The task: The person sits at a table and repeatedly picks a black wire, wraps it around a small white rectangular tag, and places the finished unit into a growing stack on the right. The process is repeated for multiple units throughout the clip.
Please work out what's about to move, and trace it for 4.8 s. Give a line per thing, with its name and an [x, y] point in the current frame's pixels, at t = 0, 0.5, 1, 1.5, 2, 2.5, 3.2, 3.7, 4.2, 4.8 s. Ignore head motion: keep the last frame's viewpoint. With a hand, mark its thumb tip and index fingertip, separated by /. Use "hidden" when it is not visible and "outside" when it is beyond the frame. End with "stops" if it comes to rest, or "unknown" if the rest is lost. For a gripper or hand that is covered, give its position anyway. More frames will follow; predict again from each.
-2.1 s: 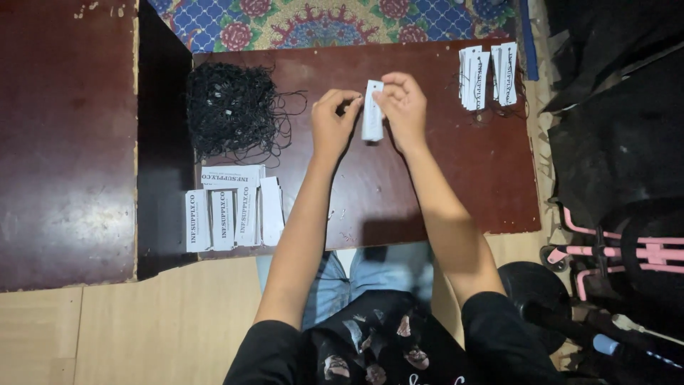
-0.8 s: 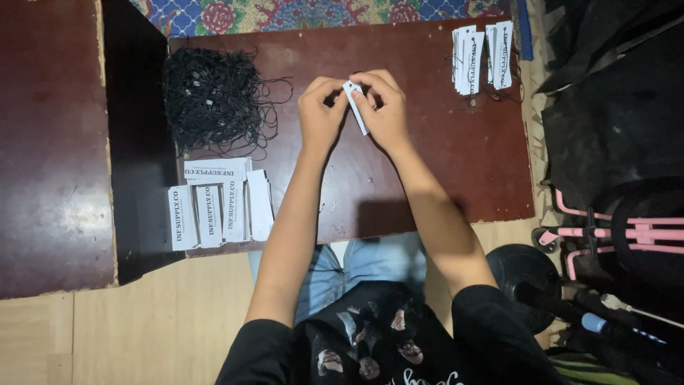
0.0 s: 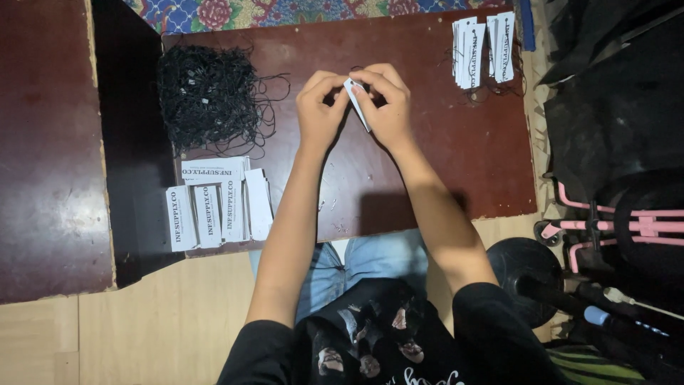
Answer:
white printed tag: [358, 104] [359, 104] [340, 78] [330, 72] [323, 68] [331, 75] [340, 82] [330, 83] [336, 79] [335, 75]
black string loop: [353, 73] [355, 73] [336, 82] [327, 77] [320, 74] [329, 81] [337, 87] [330, 88] [337, 81] [336, 76]
left hand: [351, 87]/[348, 80] [350, 85]/[356, 81] [318, 71]/[321, 68] [303, 68]/[308, 63] [293, 69]/[301, 66] [306, 68]/[309, 69] [320, 72]/[321, 78] [309, 70]/[313, 71] [329, 74]/[325, 70] [325, 72]/[317, 68]
right hand: [355, 89]/[354, 75] [358, 85]/[359, 80] [371, 96]/[370, 95] [345, 103]/[352, 84] [343, 101]/[352, 77] [353, 95]/[359, 83] [344, 100]/[349, 88] [343, 101]/[344, 92] [349, 98]/[345, 85] [342, 102]/[342, 81]

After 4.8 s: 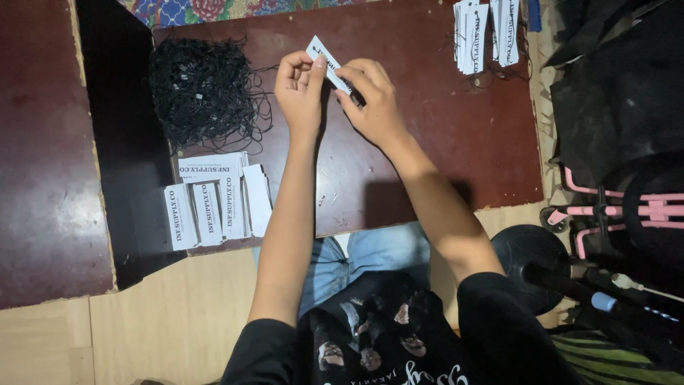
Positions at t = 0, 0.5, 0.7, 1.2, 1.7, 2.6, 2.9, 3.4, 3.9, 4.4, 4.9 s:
white printed tag: [330, 65] [570, 25] [552, 23] [512, 27] [507, 28] [507, 34] stops
black string loop: [332, 66] [574, 23] [557, 21] hidden hidden hidden hidden hidden hidden hidden hidden
black string loop: hidden hidden hidden hidden hidden [330, 66] [339, 70] [330, 76] [349, 73] [367, 77] [367, 73]
left hand: [321, 62]/[313, 58] [332, 62]/[325, 57] [332, 63]/[325, 55] [331, 63]/[326, 57] [331, 63]/[326, 56] [330, 69]/[326, 56] [323, 65]/[326, 58] [307, 63]/[306, 63] [320, 66]/[316, 59] [327, 71]/[322, 60] [366, 86]/[364, 71]
right hand: [339, 94]/[339, 71] [548, 41]/[569, 27] [536, 46]/[555, 31] [504, 45]/[521, 32] [499, 49]/[521, 33] [363, 79]/[364, 58] [348, 93]/[345, 72] [343, 93]/[344, 88] [381, 55]/[379, 54] [393, 48]/[391, 47] [369, 68]/[367, 69]

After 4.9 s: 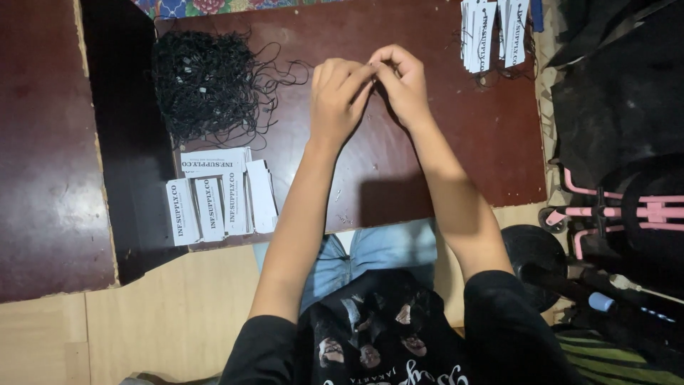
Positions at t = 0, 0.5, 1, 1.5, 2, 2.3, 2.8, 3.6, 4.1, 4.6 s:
white printed tag: [261, 196] [261, 196] [261, 196] [261, 196] [264, 196] [263, 174] [394, 45] [373, 75] stops
black string loop: [374, 70] [369, 70] [358, 77] [367, 85] [370, 84] [370, 82] [366, 84] [359, 81] stops
left hand: [374, 82]/[372, 67] [366, 74]/[365, 69] [350, 62]/[351, 58] [360, 67]/[358, 65] [362, 68]/[359, 66] [363, 68]/[361, 66] [355, 61]/[352, 62] [351, 68]/[351, 57] stops
right hand: [376, 64]/[374, 65] [375, 64]/[374, 68] [367, 71]/[368, 62] [268, 173]/[266, 149] [267, 181]/[260, 157] [268, 172]/[274, 158] [393, 54]/[407, 54] [374, 76]/[370, 69] [372, 78]/[369, 71] [369, 83]/[365, 75]

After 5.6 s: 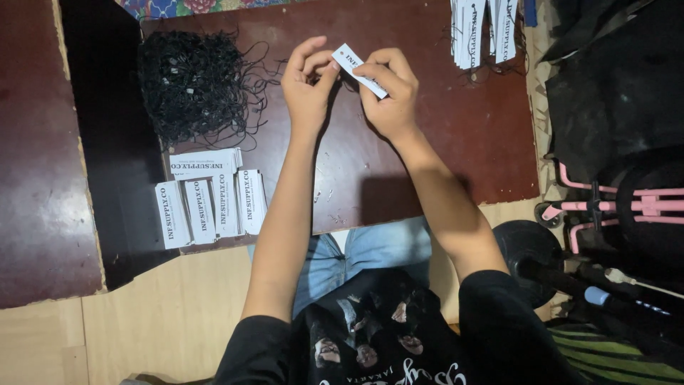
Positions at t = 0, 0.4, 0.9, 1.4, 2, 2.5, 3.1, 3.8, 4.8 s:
white printed tag: [361, 72] [359, 74] [356, 71] [351, 82] [358, 91] [340, 72] [340, 68] [411, 29] [419, 32]
black string loop: [345, 79] [344, 80] [344, 79] [345, 66] [350, 69] [338, 72] [338, 68] [413, 29] [419, 27]
left hand: [337, 66]/[322, 40] [338, 67]/[325, 39] [330, 63]/[318, 38] [337, 65]/[328, 47] [346, 70]/[338, 49] [316, 58]/[309, 50] [313, 56]/[303, 51] [314, 56]/[308, 48] [345, 75]/[329, 47]
right hand: [362, 75]/[358, 69] [361, 76]/[356, 70] [361, 81]/[352, 72] [352, 77]/[355, 62] [355, 72]/[360, 70] [371, 72]/[371, 71] [339, 90]/[347, 69] [405, 47]/[417, 36] [374, 62]/[383, 51]

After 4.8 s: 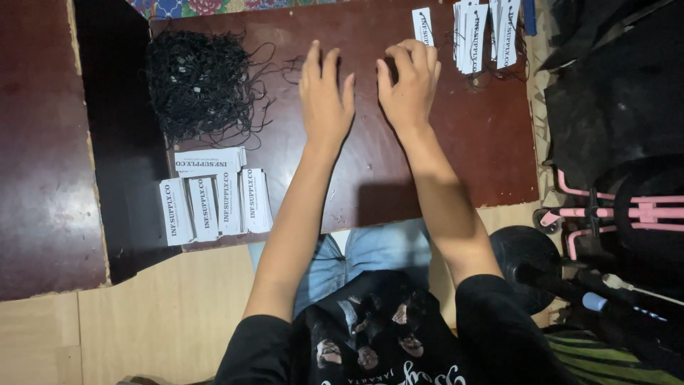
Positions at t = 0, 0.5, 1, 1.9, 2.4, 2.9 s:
black string loop: hidden [341, 83] [342, 83] [380, 71] [403, 66] [347, 86]
left hand: [350, 77]/[335, 50] [305, 58]/[310, 43] [313, 60]/[314, 45] [343, 64]/[347, 59] [286, 56]/[287, 56] [341, 63]/[348, 60]
right hand: [379, 65]/[387, 55] [360, 80]/[360, 67] [358, 84]/[354, 70] [418, 50]/[417, 45] [452, 48]/[450, 43] [353, 101]/[352, 100]

